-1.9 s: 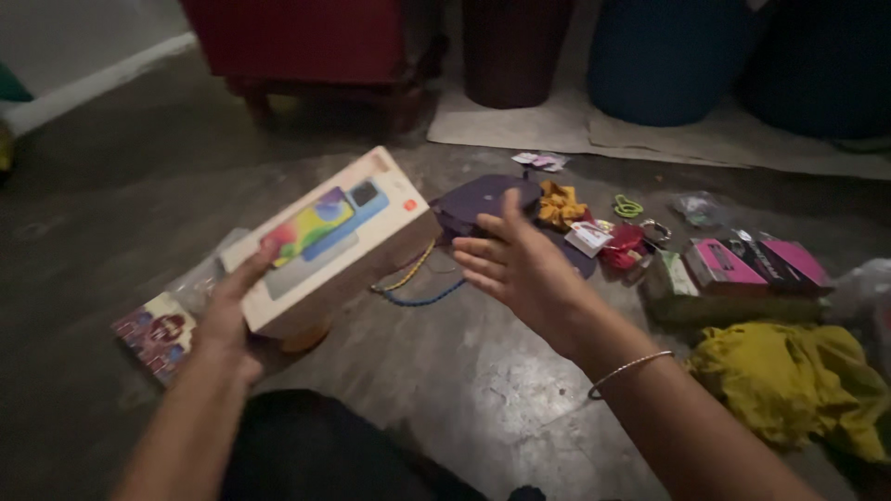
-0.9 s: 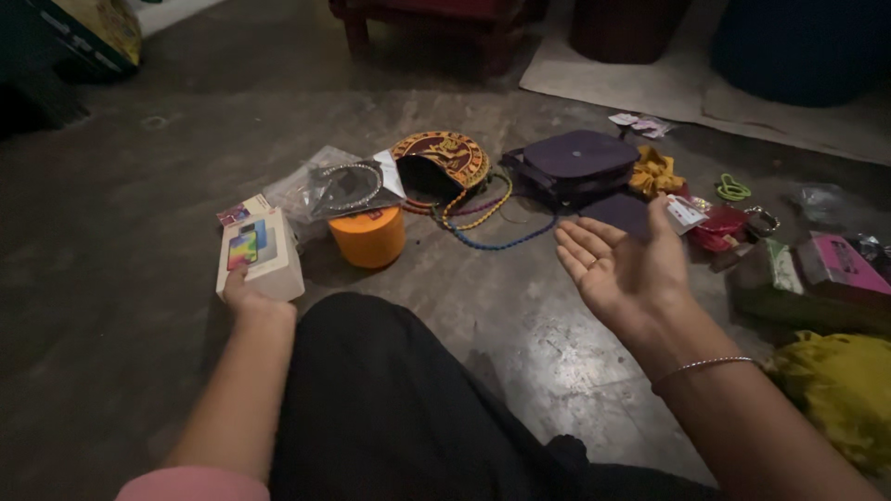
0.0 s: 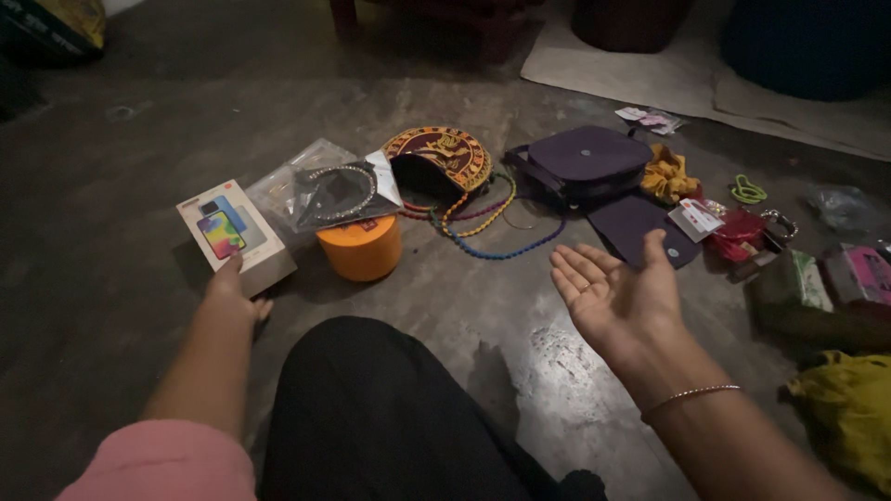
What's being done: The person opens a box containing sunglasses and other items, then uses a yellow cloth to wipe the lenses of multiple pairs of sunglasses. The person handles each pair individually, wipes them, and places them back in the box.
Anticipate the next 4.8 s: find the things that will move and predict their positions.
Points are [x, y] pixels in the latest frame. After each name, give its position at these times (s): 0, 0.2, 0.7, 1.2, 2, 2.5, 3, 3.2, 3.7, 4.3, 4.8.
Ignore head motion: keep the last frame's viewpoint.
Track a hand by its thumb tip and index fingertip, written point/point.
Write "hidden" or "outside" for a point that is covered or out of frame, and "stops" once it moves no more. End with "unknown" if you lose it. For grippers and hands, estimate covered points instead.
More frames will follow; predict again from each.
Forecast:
white smartphone box: [234, 237] [229, 236] [253, 283] hidden hidden hidden hidden hidden hidden hidden hidden
left hand: [237, 254]/[236, 271] [217, 244]/[161, 257] [499, 177]/[456, 82] outside outside outside outside outside outside outside outside
right hand: [663, 232]/[577, 250] [682, 236]/[589, 245] [867, 252]/outside [868, 378]/[890, 270] outside outside outside outside outside outside outside

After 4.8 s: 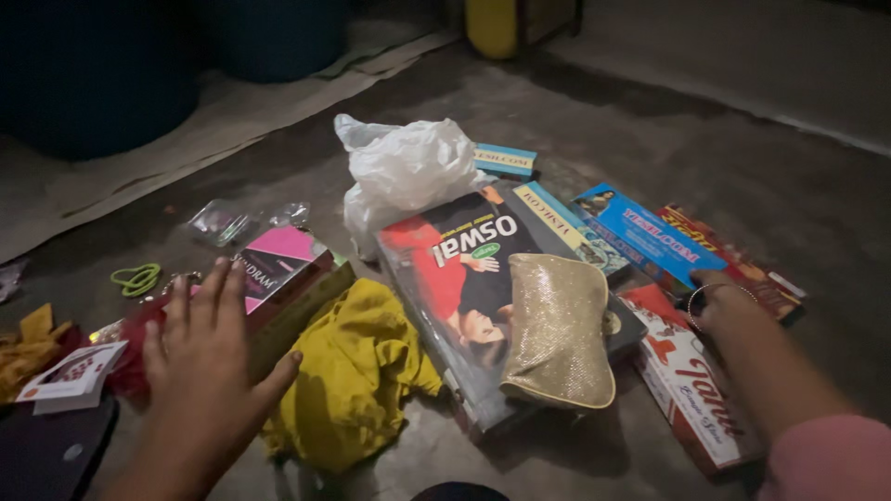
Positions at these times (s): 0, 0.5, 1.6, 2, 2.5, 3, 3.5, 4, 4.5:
gold glitter pouch: [558, 331] [558, 331] [558, 331] [558, 331] [558, 331] [558, 331] [614, 351] [683, 367] [673, 403]
left hand: [296, 360]/[234, 260] [284, 364]/[213, 268] [278, 374]/[202, 291] [274, 371]/[200, 286] [277, 376]/[211, 296] [270, 379]/[197, 296] [258, 371]/[177, 276] [269, 373]/[192, 277] [262, 383]/[183, 301]
right hand: [686, 270]/[695, 280] [586, 251]/[585, 256] [553, 270]/[590, 260] [605, 244]/[603, 259] [606, 246]/[624, 259] [591, 227]/[612, 238] [587, 330]/[616, 259] [632, 324]/[669, 271] [553, 319]/[606, 281]

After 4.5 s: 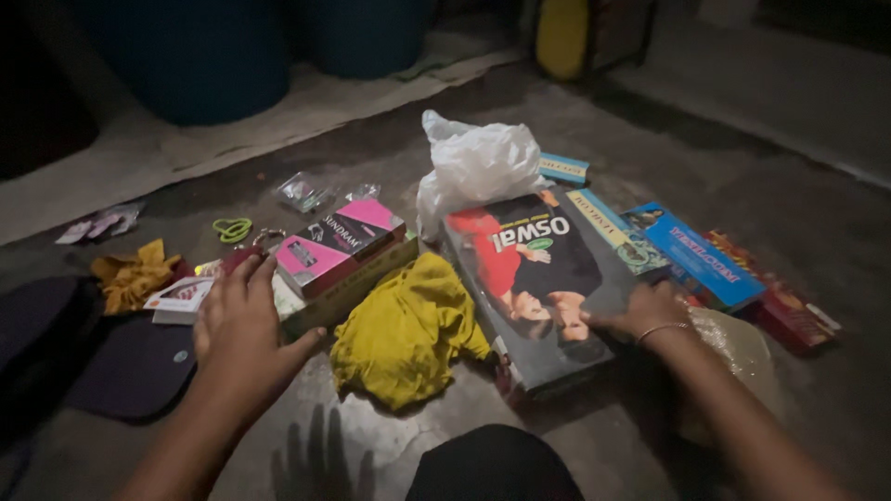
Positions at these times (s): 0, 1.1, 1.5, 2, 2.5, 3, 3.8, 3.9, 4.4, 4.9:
Oswal printed box lid: [540, 285] [536, 297] [499, 293] [456, 294] [416, 298] [421, 295] [388, 281] [387, 278] [391, 279] [369, 240]
pink-lined box base with contents: [557, 384] [552, 408] [504, 407] [413, 406] [417, 411] [424, 401] [401, 384] [397, 386] [383, 392] [364, 339]
left hand: [322, 337]/[267, 256] [330, 342]/[275, 271] [307, 347]/[248, 277] [250, 360]/[175, 296] [266, 375]/[191, 320] [377, 364]/[352, 367] [316, 345]/[324, 363] [308, 340]/[321, 356] [304, 328]/[321, 345] [284, 318]/[215, 245]
right hand: [583, 324]/[639, 296] [565, 328]/[623, 319] [522, 331]/[588, 305] [455, 352]/[538, 324] [434, 345]/[473, 329] [465, 318]/[471, 325] [445, 294]/[443, 326] [447, 289]/[447, 323] [456, 292]/[456, 310] [431, 285]/[439, 246]

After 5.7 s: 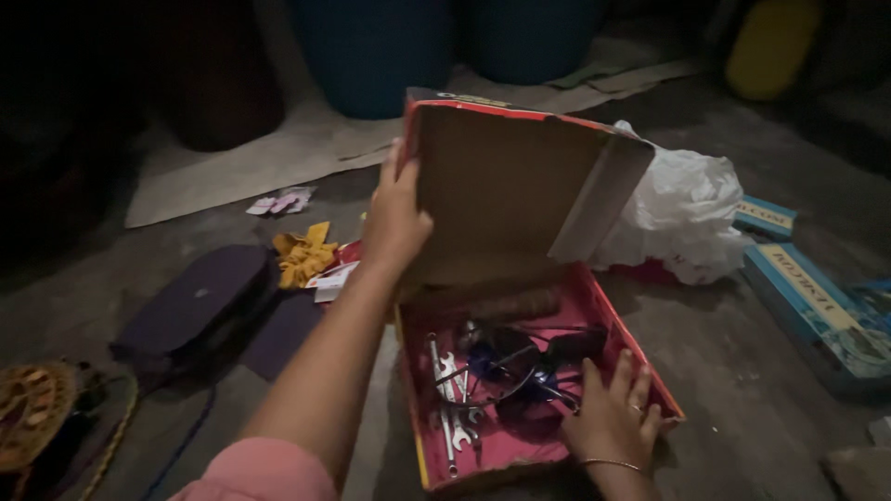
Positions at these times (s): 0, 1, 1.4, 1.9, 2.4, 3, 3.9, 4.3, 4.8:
Oswal printed box lid: [515, 188] [483, 123] [542, 121] [808, 304] outside outside outside hidden hidden
left hand: [415, 213]/[415, 163] [355, 119]/[370, 67] [368, 177]/[365, 114] [595, 307]/[579, 226] [754, 334]/[707, 170] [592, 326]/[611, 171] [397, 345]/[365, 243] [364, 369]/[331, 282] [363, 372]/[332, 291]
right hand: [562, 408]/[592, 358] [577, 384]/[607, 339] [772, 360]/[692, 322] outside outside outside [566, 350]/[642, 292] [538, 402]/[557, 361] [556, 374]/[553, 354]

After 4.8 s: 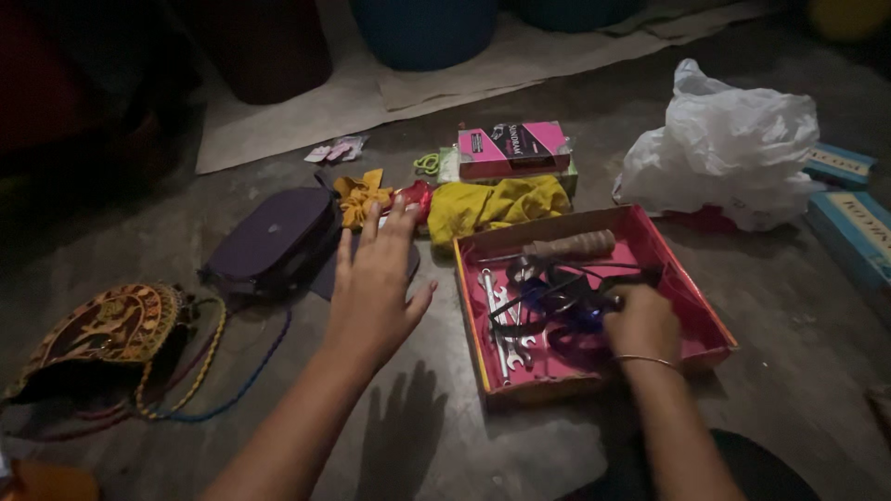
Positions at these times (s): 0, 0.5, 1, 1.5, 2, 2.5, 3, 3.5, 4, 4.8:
blue mirrored sunglasses: [620, 289] [654, 264] [672, 271] [676, 274] [694, 270] [712, 229] [649, 220] [393, 258] outside [1, 287]
black sunglasses: [560, 289] [575, 275] [587, 262] [592, 287] [593, 267] [579, 271] [591, 306] stops
left hand: [433, 287]/[409, 207] [428, 293]/[398, 211] [414, 299]/[375, 211] [561, 323]/[544, 238] [611, 280]/[574, 248] [574, 301]/[544, 259] [503, 208]/[552, 210] [265, 254]/[318, 258] outside [60, 305]/[83, 310]
right hand: [610, 311]/[608, 292] [656, 269]/[655, 258] [693, 289]/[683, 271] [703, 284]/[694, 263] [732, 281]/[722, 263] [735, 273]/[752, 247] [669, 283]/[688, 243] [502, 252]/[463, 223] [232, 136]/[243, 139] [240, 284]/[245, 210]

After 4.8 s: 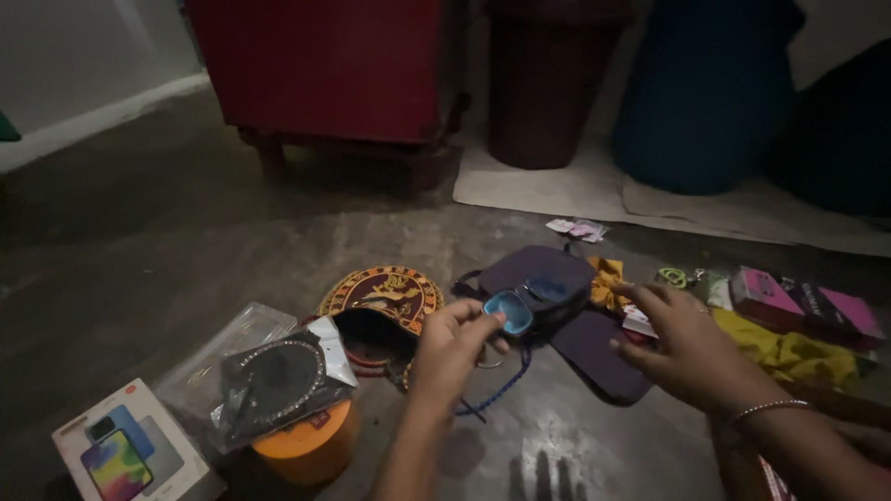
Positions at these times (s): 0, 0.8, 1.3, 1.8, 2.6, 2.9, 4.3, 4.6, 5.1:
blue mirrored sunglasses: [526, 301] [651, 266] outside outside [727, 271] [658, 307] [598, 325] [619, 387] [595, 421]
yellow cloth: [787, 355] [787, 355] [787, 355] [787, 355] [855, 319] outside [716, 395] [678, 447] [662, 396]
left hand: [497, 316]/[501, 323] [623, 281]/[618, 289] outside outside/[882, 244] [676, 271]/[672, 291] [604, 293]/[613, 321] [536, 331]/[547, 339] [582, 381]/[596, 385] [615, 364]/[636, 343]
right hand: [607, 350]/[614, 290] [848, 408]/outside outside outside outside outside [765, 344]/[770, 307] [720, 348]/[704, 343] [634, 424]/[638, 357]

